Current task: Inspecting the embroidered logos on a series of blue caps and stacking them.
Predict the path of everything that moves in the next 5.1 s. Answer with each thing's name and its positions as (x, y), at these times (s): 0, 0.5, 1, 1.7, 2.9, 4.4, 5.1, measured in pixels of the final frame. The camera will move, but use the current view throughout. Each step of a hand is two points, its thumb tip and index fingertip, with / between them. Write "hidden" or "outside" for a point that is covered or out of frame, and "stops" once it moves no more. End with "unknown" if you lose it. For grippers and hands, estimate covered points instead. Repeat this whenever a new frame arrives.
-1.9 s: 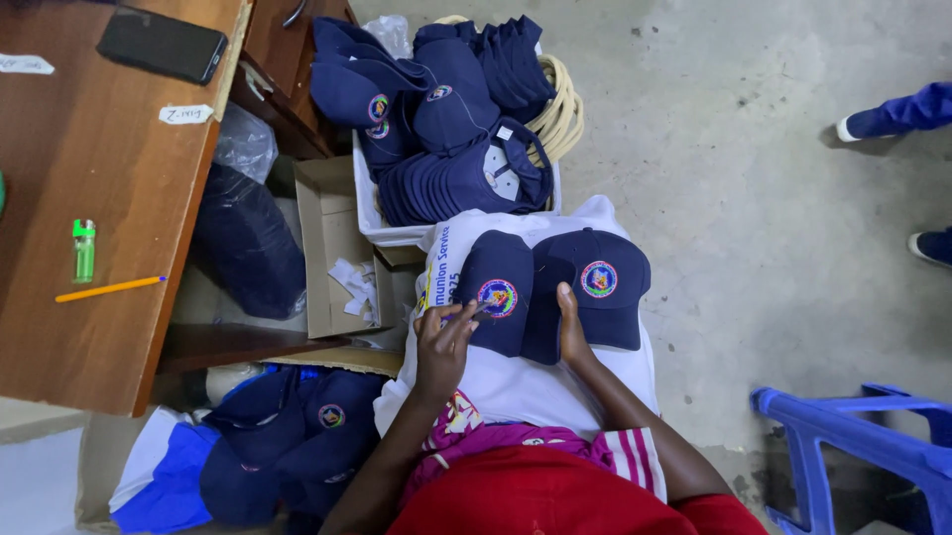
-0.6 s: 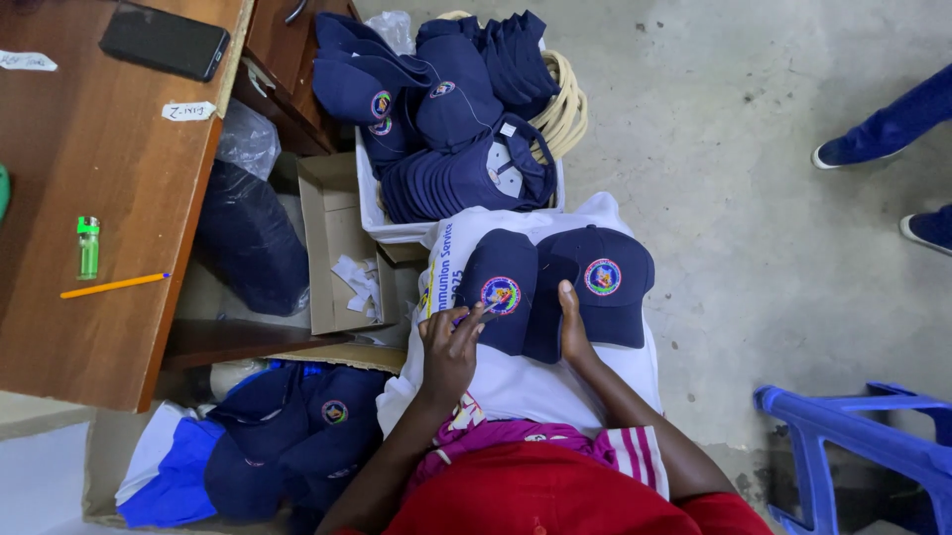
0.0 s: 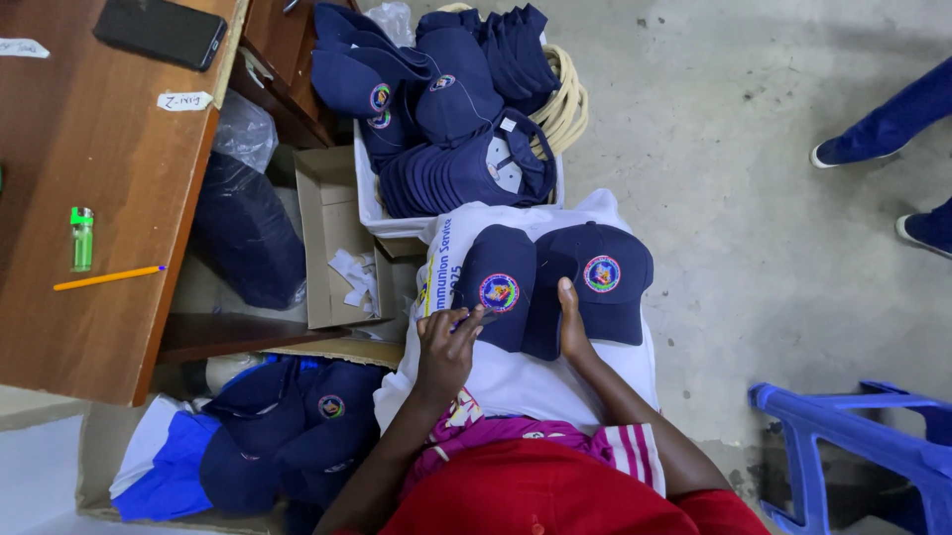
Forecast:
left hand: (480, 327)/(483, 308) (479, 325)/(480, 306) (480, 327)/(483, 308) (484, 328)/(488, 309) (475, 317)/(478, 301) (459, 318)/(466, 303) (454, 319)/(458, 302)

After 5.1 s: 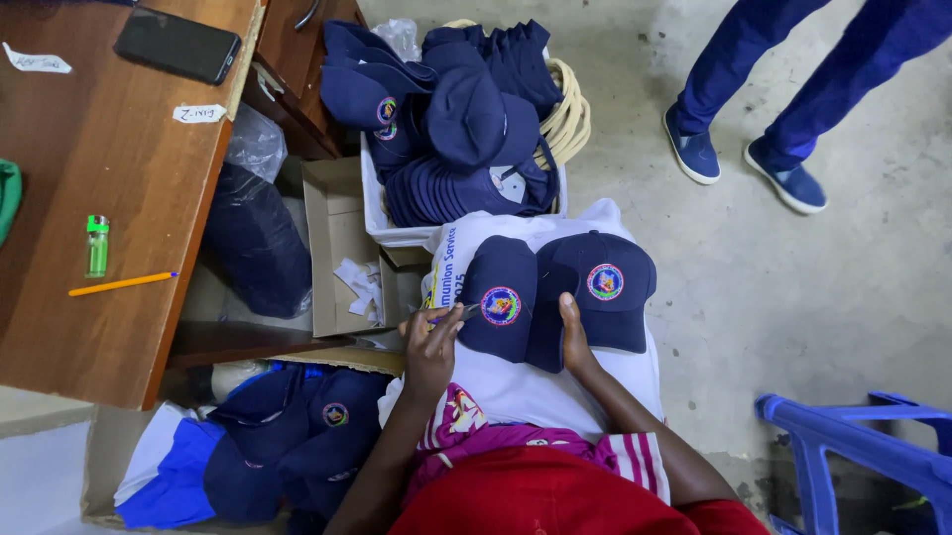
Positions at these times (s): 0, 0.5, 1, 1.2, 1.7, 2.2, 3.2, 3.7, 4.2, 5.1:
small purple thread snips: (461, 312) (462, 313) (464, 314) (463, 314) (459, 315) (459, 316) (481, 356) (433, 284) hidden hidden
left hand: (457, 324)/(461, 307) (460, 326)/(464, 306) (460, 327)/(464, 309) (464, 326)/(467, 306) (462, 321)/(470, 309) (458, 321)/(467, 307) (498, 353)/(503, 348) (437, 284)/(437, 249) (462, 324)/(481, 303) (443, 340)/(449, 308)
right hand: (568, 298)/(561, 292) (567, 297)/(561, 292) (565, 297)/(557, 290) (566, 296)/(558, 290) (566, 299)/(558, 292) (560, 306)/(555, 297) (560, 304)/(556, 297) (551, 292)/(550, 287) (545, 292)/(542, 282) (571, 292)/(567, 289)

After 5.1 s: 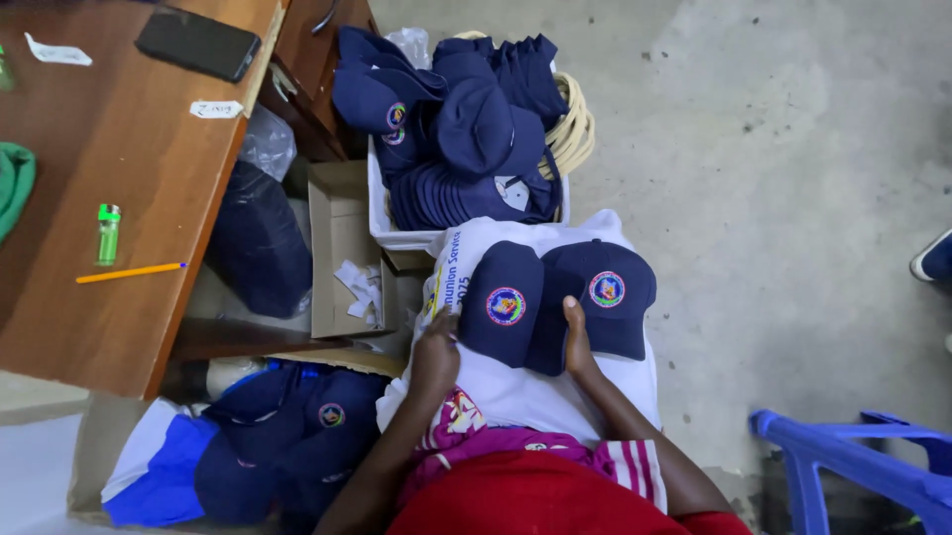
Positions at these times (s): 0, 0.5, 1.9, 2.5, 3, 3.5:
small purple thread snips: hidden hidden (478, 329) (479, 325) (469, 315) (465, 314)
left hand: (446, 342)/(453, 310) (430, 300)/(425, 279) (482, 342)/(492, 321) (489, 340)/(484, 310) (471, 331)/(480, 309) (463, 330)/(475, 303)
right hand: (573, 299)/(569, 296) (555, 304)/(553, 297) (557, 304)/(554, 293) (544, 313)/(541, 291) (543, 313)/(534, 295) (550, 317)/(536, 294)

